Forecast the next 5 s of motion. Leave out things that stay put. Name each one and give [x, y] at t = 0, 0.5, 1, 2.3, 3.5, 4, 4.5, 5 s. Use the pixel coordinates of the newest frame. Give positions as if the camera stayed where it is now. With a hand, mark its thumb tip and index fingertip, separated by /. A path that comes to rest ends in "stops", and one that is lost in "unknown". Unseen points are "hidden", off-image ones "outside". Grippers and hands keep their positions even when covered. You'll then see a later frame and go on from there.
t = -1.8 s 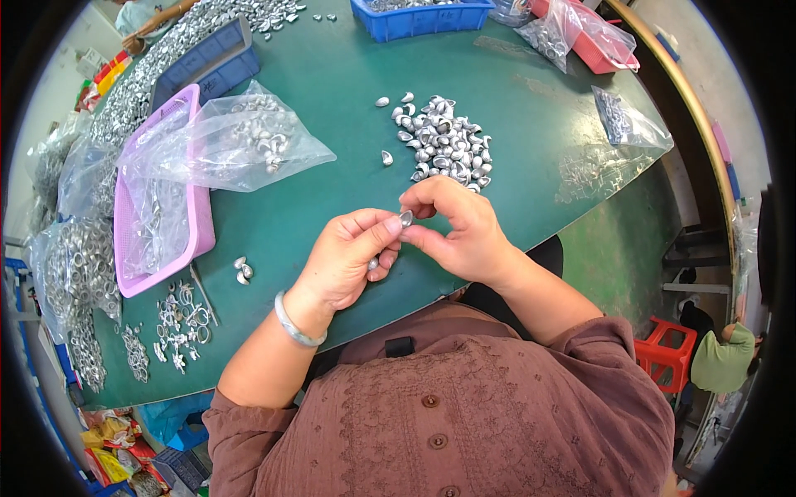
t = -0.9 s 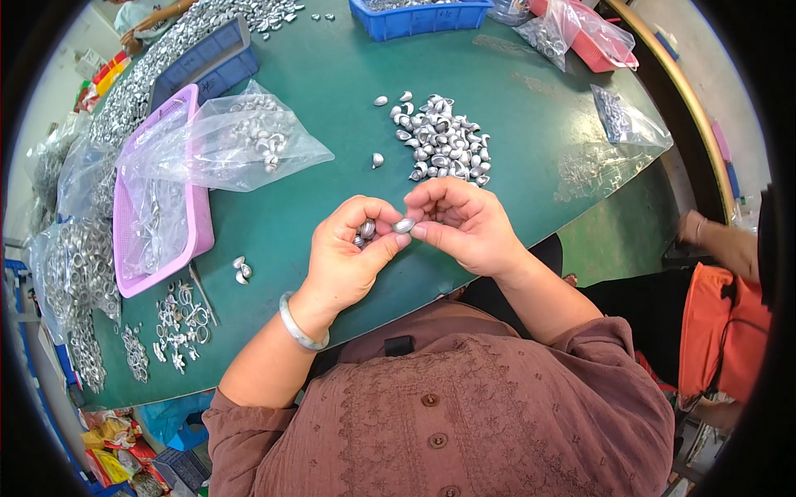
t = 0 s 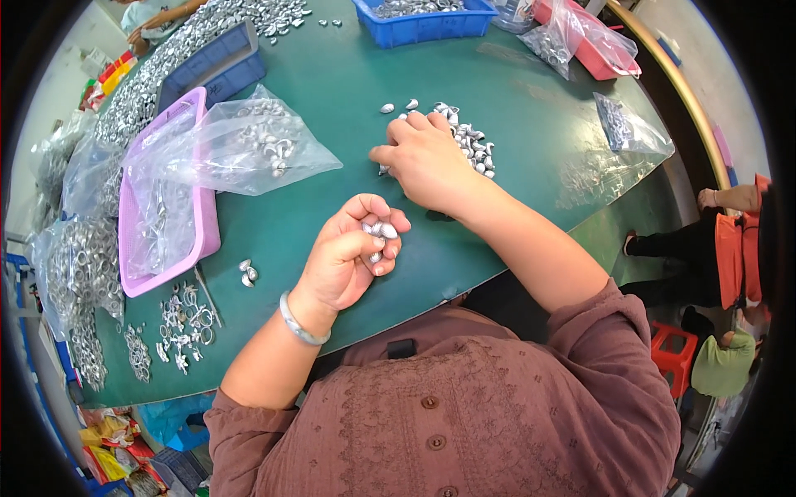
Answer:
silver shell-shaped metal piece: [383, 169] [389, 194] [385, 212] hidden hidden hidden hidden hidden
silver shell-shaped metal piece: [387, 167] [387, 167] [387, 167] [384, 171] [390, 206] [393, 208] [380, 213] [379, 217]
left hand: [386, 228]/[387, 212] [366, 202]/[379, 208] [367, 205]/[383, 218] [358, 200]/[376, 203] [377, 205]/[389, 198] [379, 207]/[390, 208] [369, 206]/[381, 207] [376, 208]/[387, 213]
right hand: [396, 168]/[385, 156] [400, 203]/[395, 190] [405, 218]/[390, 185] [393, 174]/[395, 169] [403, 195]/[388, 196] [403, 197]/[392, 199] [400, 222]/[384, 207] [394, 225]/[388, 206]

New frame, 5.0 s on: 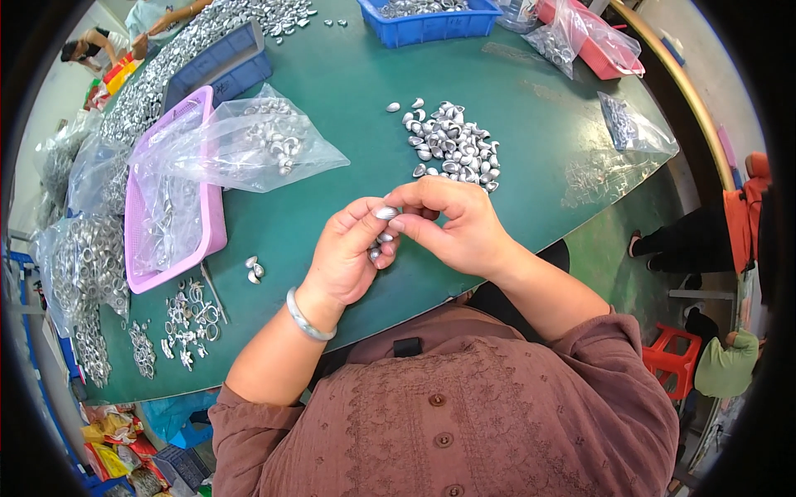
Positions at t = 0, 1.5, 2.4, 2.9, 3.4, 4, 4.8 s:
handful of silver metal pieces: [379, 245] [256, 171] hidden hidden hidden hidden hidden
silver shell-shaped metal piece: [393, 107] [393, 107] [390, 109] [372, 159] [386, 197] [383, 206] [379, 208]
left hand: [383, 205]/[393, 210] [252, 140]/[267, 134] [245, 131]/[249, 115] [363, 196]/[353, 164] [391, 198]/[385, 197] [383, 203]/[390, 211] [358, 202]/[379, 209]
right hand: [401, 222]/[394, 203] [442, 204]/[432, 192] [399, 110]/[392, 104] [382, 143]/[380, 152] [405, 198]/[398, 190] [403, 212]/[397, 197] [396, 216]/[388, 201]

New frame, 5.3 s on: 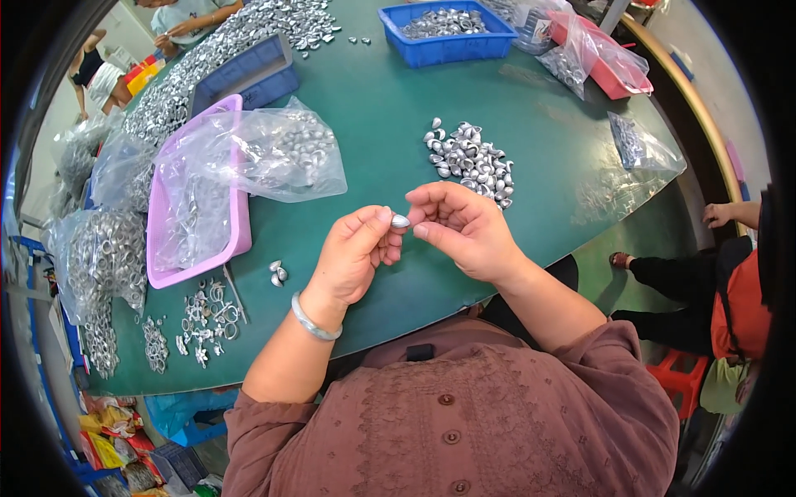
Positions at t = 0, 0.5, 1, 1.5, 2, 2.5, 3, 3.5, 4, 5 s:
silver shell-shaped metal piece: [399, 221] [406, 226] [402, 225] [385, 244] hidden hidden hidden hidden hidden hidden
silver shell-shaped metal piece: hidden hidden [439, 187] [429, 188] [412, 221] [409, 219] [417, 226] [409, 223] [397, 231] hidden
silver shell-shaped metal piece: hidden hidden hidden hidden hidden hidden hidden hidden [451, 195] [295, 275]
left hand: [382, 209]/[399, 224] [392, 218]/[408, 215] [387, 213]/[403, 212] [390, 213]/[405, 220] [401, 217]/[410, 226] [396, 218]/[408, 225] [407, 227]/[417, 214] [400, 223]/[414, 214] [389, 220]/[404, 209] [431, 359]/[442, 358]
right hand: [422, 227]/[412, 199] [425, 231]/[417, 204] [462, 191]/[459, 185] [435, 195]/[438, 182] [423, 226]/[421, 215] [420, 227]/[418, 217] [429, 230]/[423, 217] [441, 221]/[434, 198] [458, 201]/[461, 194] [312, 271]/[307, 259]

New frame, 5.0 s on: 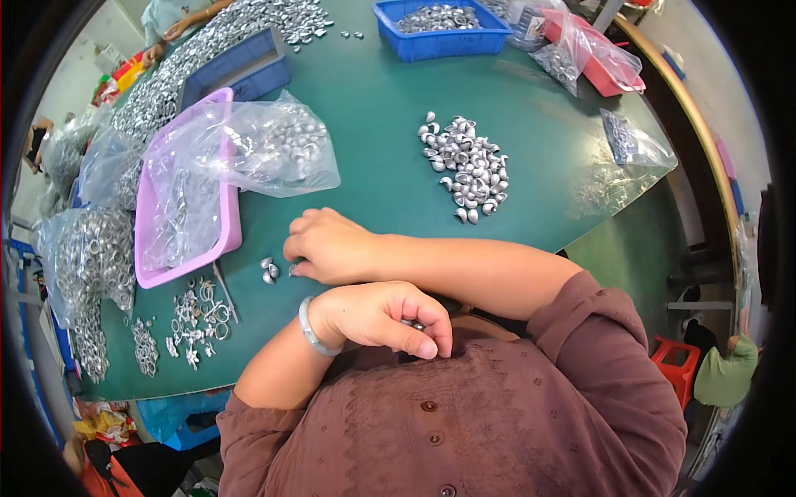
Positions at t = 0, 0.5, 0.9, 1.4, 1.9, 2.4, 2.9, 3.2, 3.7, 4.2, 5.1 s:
silver shell-shaped metal piece: hidden hidden [416, 213] [414, 217] [416, 219] [410, 225] [412, 229] [411, 230] [414, 238] [387, 247] hidden
silver shell-shaped metal piece: hidden hidden hidden hidden hidden hidden hidden hidden hidden [467, 213] [451, 217]
left hand: [432, 355]/[442, 354] [423, 240]/[430, 250] [401, 219]/[411, 224] [402, 220]/[411, 226] [404, 217]/[414, 225] [394, 216]/[409, 233] [398, 222]/[413, 244] [402, 221]/[416, 241] [404, 224]/[416, 241] [391, 215]/[416, 218] [415, 236]/[426, 231]
right hand: [306, 267]/[301, 254] [446, 188]/[448, 178] [422, 219]/[416, 209] [425, 220]/[417, 210] [426, 227]/[420, 211] [428, 235]/[423, 218] [427, 229]/[420, 223] [426, 230]/[420, 222] [430, 240]/[425, 230] [472, 222]/[473, 211] [459, 220]/[458, 215]

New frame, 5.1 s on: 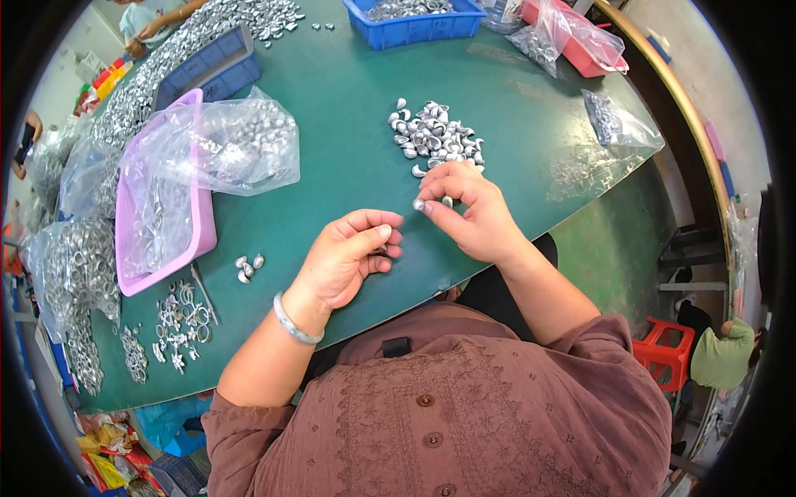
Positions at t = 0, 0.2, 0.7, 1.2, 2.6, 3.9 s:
silver shell-shaped metal piece: [419, 205] [404, 216] [389, 221] [387, 222] [284, 231] [284, 231]
left hand: [386, 227]/[397, 221] [391, 228]/[401, 226] [377, 216]/[395, 235] [376, 217]/[394, 237] [370, 240]/[371, 236] [391, 235]/[394, 227]
right hand: [432, 208]/[430, 203] [419, 215]/[419, 208] [409, 228]/[406, 214] [407, 221]/[402, 213] [409, 221]/[414, 212] [406, 232]/[401, 221]

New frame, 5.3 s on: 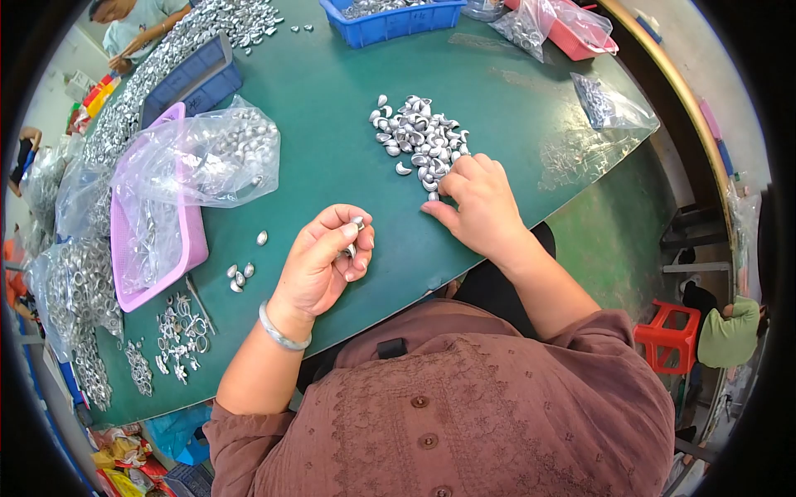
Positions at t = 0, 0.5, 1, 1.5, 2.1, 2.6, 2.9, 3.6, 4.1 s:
silver shell-shaped metal piece: [433, 196] [418, 214] [376, 240] [377, 231] [376, 232] [376, 235] [361, 228] [336, 209] [342, 214]
left hand: [352, 225]/[364, 219] [356, 230]/[369, 218] [362, 227]/[367, 239] [361, 222]/[372, 222] [370, 237]/[377, 218] [370, 241]/[377, 221] [360, 235]/[365, 216] [326, 213]/[344, 199] [330, 214]/[349, 201]
right hand: [436, 209]/[447, 197] [422, 223]/[423, 212] [389, 247]/[384, 238] [389, 234]/[379, 208] [394, 234]/[382, 203] [394, 237]/[384, 205] [403, 228]/[394, 200] [405, 214]/[398, 197] [401, 218]/[393, 201]

